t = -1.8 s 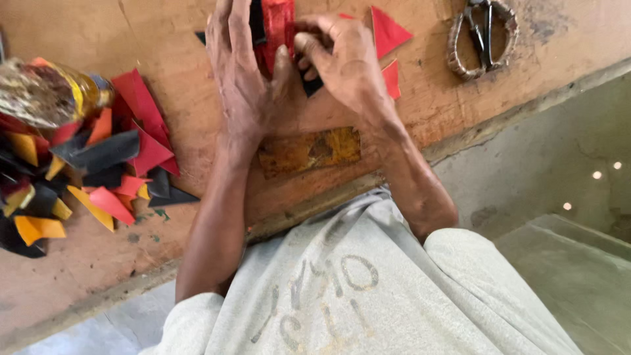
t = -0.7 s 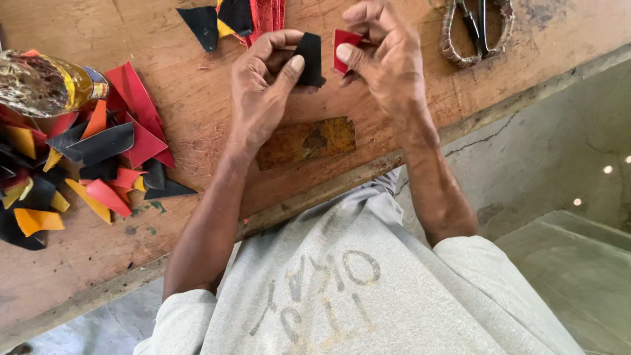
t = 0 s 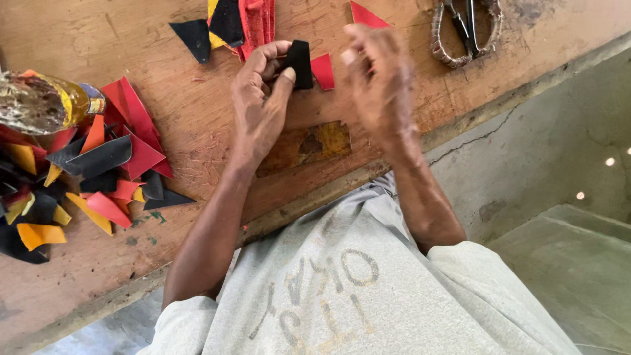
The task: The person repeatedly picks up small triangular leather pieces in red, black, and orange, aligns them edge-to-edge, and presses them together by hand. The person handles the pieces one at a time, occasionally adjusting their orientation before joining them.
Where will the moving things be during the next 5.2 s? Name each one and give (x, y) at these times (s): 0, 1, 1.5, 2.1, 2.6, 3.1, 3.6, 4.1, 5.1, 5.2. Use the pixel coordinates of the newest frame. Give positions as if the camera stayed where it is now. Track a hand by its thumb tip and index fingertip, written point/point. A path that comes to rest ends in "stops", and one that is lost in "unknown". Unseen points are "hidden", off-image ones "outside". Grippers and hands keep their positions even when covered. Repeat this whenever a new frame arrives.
black leather piece: (299, 64) (296, 91) (282, 92) (295, 99) (296, 99) (284, 93) (279, 99) stops
small red leather triangle: (371, 71) (371, 71) (371, 71) (376, 72) (357, 68) (357, 69) (356, 81) stops
long tapered red leather piece: hidden hidden hidden hidden hidden hidden (265, 18) (281, 8) (373, 21) (387, 29)
stack of red leather pieces: (257, 24) (257, 24) (257, 24) (257, 24) (257, 24) (257, 24) (250, 27) (241, 12) (256, 36) (256, 36)
left hand: (291, 69)/(291, 46) (301, 85)/(294, 66) (300, 73)/(281, 92) (293, 86)/(282, 78) (302, 88)/(291, 78) (301, 91)/(283, 79) (262, 45)/outside (237, 28)/outside (248, 75)/(227, 11) (242, 65)/(221, 11)
right hand: (347, 52)/(349, 30) (379, 32)/(383, 13) (392, 15)/(386, 8) (361, 83)/(376, 61) (338, 71)/(366, 47) (347, 84)/(361, 60) (267, 38)/(269, 29) (307, 17)/(301, 11) outside (391, 15)/(399, 6)

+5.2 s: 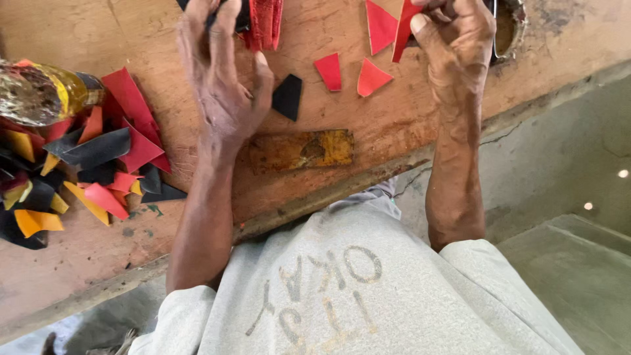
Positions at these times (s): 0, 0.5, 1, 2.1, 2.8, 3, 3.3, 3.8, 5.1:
black leather piece: (287, 98) (294, 90) (287, 94) (296, 87) (297, 87) (298, 88) (300, 89) (297, 71) (296, 81)
long tapered red leather piece: (405, 27) (383, 57) (337, 78) (325, 77) (318, 81) (318, 82) (328, 73) (335, 70) (316, 79)
left hand: (252, 54)/outside (298, 99)/(292, 79) (303, 96)/(302, 84) (305, 87)/(308, 67) (303, 84)/(309, 66) (303, 84)/(309, 66) (303, 88)/(304, 71) (301, 78)/(294, 51) (300, 76)/(306, 65)
right hand: (411, 12)/(421, 3) (390, 49)/(413, 24) (341, 83)/(356, 49) (335, 72)/(337, 57) (323, 77)/(324, 61) (324, 77)/(326, 62) (335, 62)/(341, 50) (343, 64)/(347, 52) (323, 70)/(327, 57)

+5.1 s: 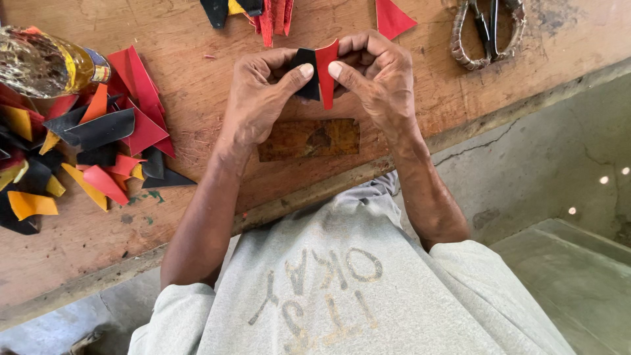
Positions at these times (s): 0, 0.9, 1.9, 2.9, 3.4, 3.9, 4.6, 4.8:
black leather piece: (306, 74) (291, 75) (301, 80) stops
orange leather piece: hidden hidden hidden hidden hidden outside (306, 1) (321, 5)
dark red leather strip: hidden hidden hidden hidden hidden outside (318, 1) (307, 7)
stack of red leather pieces: (275, 19) (275, 19) (266, 6) (254, 1) (247, 3) (242, 11) (235, 24) (232, 29)
left hand: (310, 68)/(315, 58) (308, 77)/(306, 67) (258, 30)/outside (245, 4)/outside (218, 3)/outside (238, 24)/outside (259, 40)/(249, 4) (310, 44)/outside
right hand: (333, 63)/(337, 51) (338, 50)/(332, 44) (300, 10)/(298, 0) outside (292, 26)/outside (332, 3)/(329, 5) (337, 16)/(336, 11) (327, 26)/(321, 11)

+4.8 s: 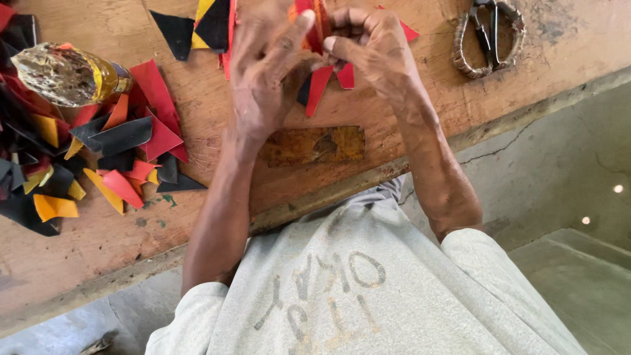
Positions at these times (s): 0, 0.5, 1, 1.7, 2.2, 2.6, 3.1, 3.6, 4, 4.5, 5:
long tapered red leather piece: (317, 89) (317, 89) (317, 89) (317, 89) (317, 89) (317, 89) (358, 62) (338, 64) (325, 64) stops
orange leather piece: (320, 20) (331, 19) (326, 21) (323, 32) (294, 51) (308, 54) (310, 58) (301, 71) stops
dark red leather strip: (307, 22) (234, 6) (252, 10) (278, 16) stops
small bunch of red leather scraps: (337, 12) (353, 11) (344, 17) (334, 17) (393, 23) (351, 12) stops
left hand: (310, 55)/(301, 14) (222, 14)/outside (310, 49)/(300, 12) (311, 56)/(308, 25) (269, 19)/(254, 6) (300, 54)/(292, 20) (298, 54)/(293, 23) (304, 61)/(305, 35) (308, 61)/(305, 33) stops
right hand: (326, 39)/(320, 25) (357, 25)/(354, 26) (344, 32)/(342, 26) (329, 46)/(325, 35) outside (356, 57)/(359, 49) (358, 51)/(371, 53) (343, 61)/(349, 37) (330, 62)/(338, 36) (327, 61)/(335, 37) (323, 58)/(329, 42)

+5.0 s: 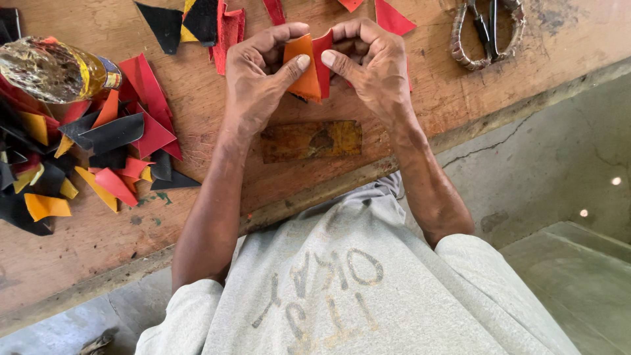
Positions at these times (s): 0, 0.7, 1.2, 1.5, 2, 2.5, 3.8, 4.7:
long tapered red leather piece: (322, 63) (323, 75) (329, 84) (326, 68) (328, 59) (325, 60) (330, 47) (331, 41)
orange leather piece: (302, 67) (303, 77) (307, 84) (304, 69) (304, 63) (303, 66) (305, 53) (306, 46)
left hand: (308, 58)/(302, 26) (307, 55)/(303, 28) (308, 59)/(303, 23) (313, 58)/(299, 17) (312, 57)/(300, 18) (311, 58)/(301, 21) (316, 63)/(308, 25) (320, 71)/(306, 12)
right hand: (323, 52)/(330, 35) (321, 50)/(326, 45) (321, 52)/(326, 52) (323, 46)/(328, 39) (327, 49)/(332, 37) (327, 52)/(332, 41) (329, 64)/(330, 53) (333, 66)/(333, 54)

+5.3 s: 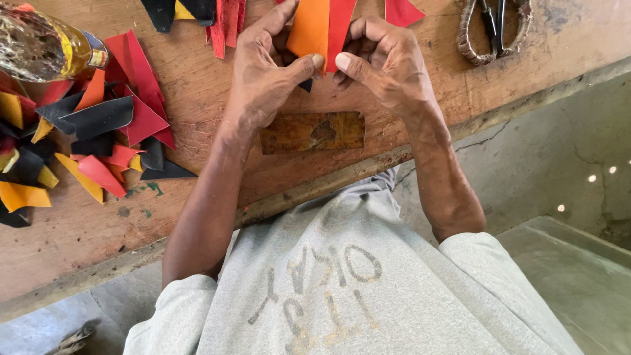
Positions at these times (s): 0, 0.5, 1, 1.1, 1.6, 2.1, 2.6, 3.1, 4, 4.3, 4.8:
long tapered red leather piece: (339, 28) (340, 26) (341, 25) (340, 26) (340, 29) (346, 43) (350, 40) (336, 66) (325, 63) (328, 51) (349, 37)
orange leather piece: (310, 31) (311, 29) (313, 27) (311, 28) (313, 32) (322, 50) (330, 54) (311, 79) (307, 88) (311, 83) (330, 62)
left hand: (323, 54)/outside (328, 66)/outside (325, 55)/(314, 3) (327, 52)/outside (327, 55)/(317, 3) (326, 39)/(327, 34) (333, 51)/(338, 42) (330, 56)/(322, 29) (309, 35)/(292, 4) (308, 31)/(295, 12) (263, 15)/outside
right hand: (337, 57)/(338, 45) (338, 54)/(342, 42) (345, 51)/(342, 43) (344, 50)/(340, 48) (336, 52)/(343, 62) (347, 38)/(350, 44) (345, 47)/(350, 48) (326, 92)/(324, 75) (311, 80)/(313, 69) (312, 84)/(317, 65) (338, 53)/(341, 34)

